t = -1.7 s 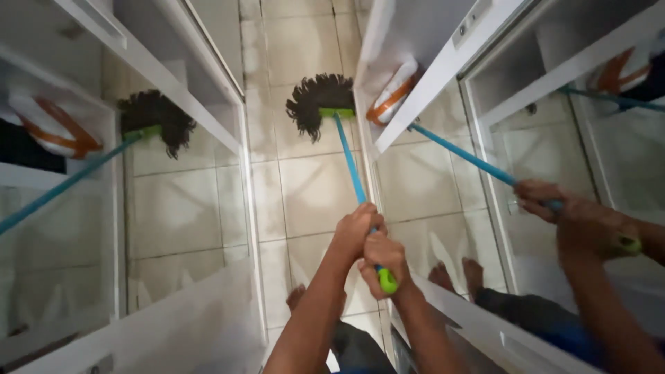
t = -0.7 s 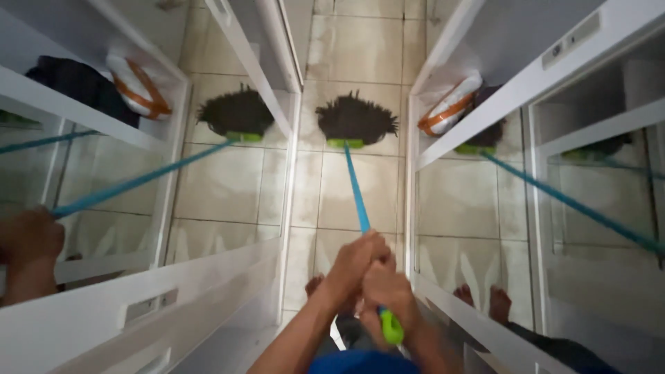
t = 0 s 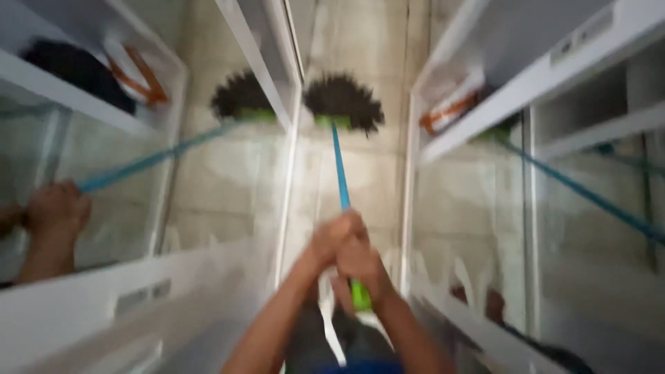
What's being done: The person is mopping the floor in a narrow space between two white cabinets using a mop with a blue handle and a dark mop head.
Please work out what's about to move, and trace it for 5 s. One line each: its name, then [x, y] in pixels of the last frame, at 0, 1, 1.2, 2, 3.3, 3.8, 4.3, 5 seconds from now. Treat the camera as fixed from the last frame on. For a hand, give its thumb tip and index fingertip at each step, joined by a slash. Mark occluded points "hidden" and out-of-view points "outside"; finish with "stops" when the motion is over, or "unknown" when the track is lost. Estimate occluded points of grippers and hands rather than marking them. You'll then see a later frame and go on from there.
blue-handled mop with dark head: [340, 168] [322, 176] [310, 199] [307, 190] [316, 183] [319, 192] [318, 186] [318, 150]
left hand: [361, 246]/[361, 246] [348, 248]/[344, 247] [342, 261]/[338, 259] [335, 269]/[328, 269] [333, 254]/[323, 256] [334, 256]/[331, 259] [343, 247]/[339, 249] [333, 222]/[329, 222]
right hand: [338, 279]/[350, 281] [317, 287]/[325, 287] [315, 305]/[325, 304] [296, 311]/[306, 312] [301, 300]/[307, 300] [306, 307]/[313, 311] [314, 295]/[322, 294] [301, 251]/[307, 249]

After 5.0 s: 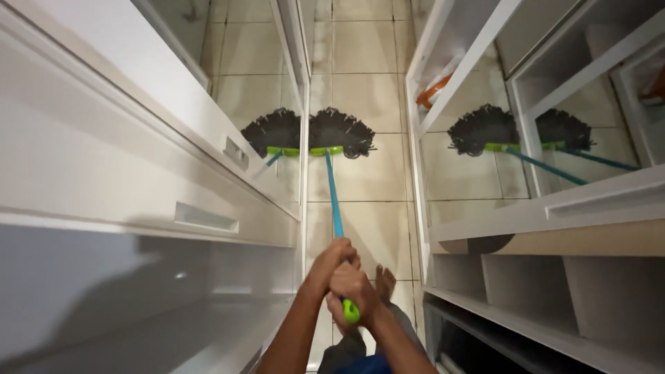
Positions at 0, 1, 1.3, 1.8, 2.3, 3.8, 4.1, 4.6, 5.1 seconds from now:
blue-handled mop with dark head: [335, 197] [354, 234] [362, 245] [371, 279] [372, 238] [416, 231] [423, 260] [419, 226] [408, 295]
left hand: [355, 260]/[351, 260] [382, 295]/[373, 295] [384, 275]/[383, 275] [401, 333]/[394, 333] [388, 292]/[384, 287] [436, 291]/[433, 286] [451, 329]/[447, 330] [439, 283]/[435, 278] [442, 350]/[429, 359]
right hand: [331, 296]/[337, 293] [353, 352]/[365, 355] [363, 331]/[375, 336] outside [367, 336]/[374, 341] [426, 330]/[433, 332] outside [429, 323]/[438, 327] outside

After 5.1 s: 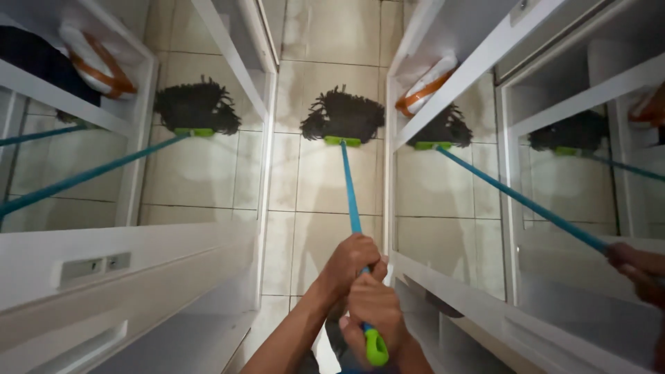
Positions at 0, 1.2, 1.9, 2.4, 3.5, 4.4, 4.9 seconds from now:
blue-handled mop with dark head: [351, 195] [326, 150] [303, 118] [293, 168] [270, 120] [274, 91] [270, 112]
left hand: [382, 258]/[368, 266] [358, 207]/[350, 209] [327, 181]/[323, 182] [326, 228]/[323, 228] [305, 190]/[294, 194] [294, 172]/[286, 172] [295, 190]/[287, 190]
right hand: [347, 317]/[363, 324] [323, 241]/[337, 246] [294, 208]/[304, 214] [289, 265]/[303, 269] [254, 211]/[269, 215] [250, 191]/[258, 188] [243, 211]/[259, 214]

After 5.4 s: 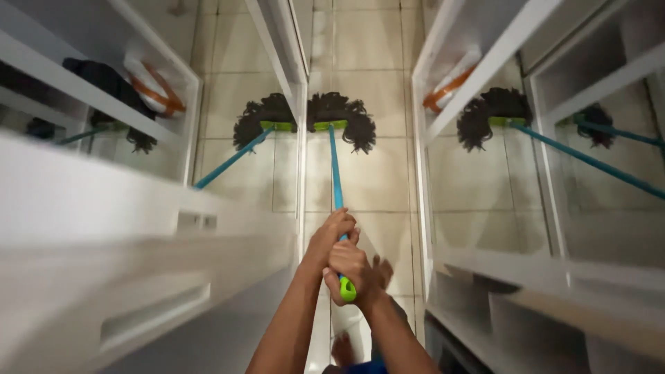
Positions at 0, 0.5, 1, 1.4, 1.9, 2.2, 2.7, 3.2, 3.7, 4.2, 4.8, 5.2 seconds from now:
blue-handled mop with dark head: [336, 171] [334, 143] [331, 86] [327, 49] [336, 10] outside outside outside outside outside outside outside
left hand: [355, 229]/[351, 232] [353, 199]/[349, 200] [352, 151]/[345, 151] [347, 113]/[341, 115] [362, 66]/[354, 69] [364, 31]/[360, 20] [368, 31]/[359, 27] [364, 3]/outside outside [368, 25]/[351, 2] [375, 31]/[372, 11] [372, 20]/outside
right hand: [329, 272]/[339, 274] [329, 226]/[340, 231] [325, 157]/[328, 156] [319, 115]/[323, 116] [335, 60]/[344, 61] [342, 27]/[352, 27] [344, 19]/[351, 19] outside outside outside [363, 1]/[372, 6] outside

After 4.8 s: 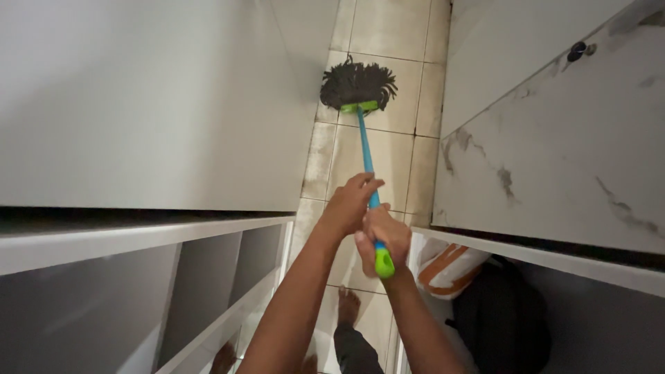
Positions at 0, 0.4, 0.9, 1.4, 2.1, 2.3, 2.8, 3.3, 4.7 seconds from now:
blue-handled mop with dark head: [367, 152] [384, 128] [366, 161] [377, 160] [365, 139] [360, 154] [334, 165] [318, 208] [351, 122]
left hand: [380, 206]/[381, 183] [378, 201]/[370, 164] [383, 213]/[378, 199] [407, 217]/[393, 210] [377, 211]/[369, 208] [384, 229]/[378, 225] [345, 239]/[339, 239] [337, 279]/[328, 272] [347, 201]/[346, 161]
right hand: [362, 232]/[372, 240] [385, 178]/[391, 188] [356, 237]/[365, 248] [375, 230]/[382, 240] [349, 225]/[358, 232] [359, 237]/[370, 247] [318, 259]/[328, 266] [297, 288]/[310, 302] [343, 192]/[349, 200]

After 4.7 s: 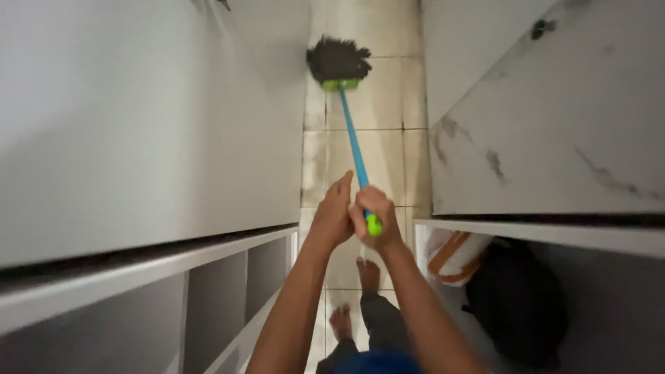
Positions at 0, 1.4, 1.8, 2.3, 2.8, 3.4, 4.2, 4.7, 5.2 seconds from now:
blue-handled mop with dark head: [351, 133] [392, 192] [379, 173] [387, 166] [411, 195] [438, 124] [456, 129] [453, 109] [453, 166]
left hand: [359, 209]/[351, 170] [420, 257]/[411, 254] [386, 243]/[385, 224] [396, 236]/[397, 209] [426, 247]/[429, 238] [442, 202]/[447, 175] [463, 191]/[466, 159] [438, 196]/[430, 159] [459, 202]/[454, 204]
right hand: [354, 204]/[361, 210] [394, 273]/[407, 287] [362, 252]/[368, 255] [372, 237]/[382, 247] [407, 270]/[414, 285] [434, 189]/[440, 199] [466, 193]/[474, 203] [447, 178]/[453, 182] [460, 221]/[472, 231]

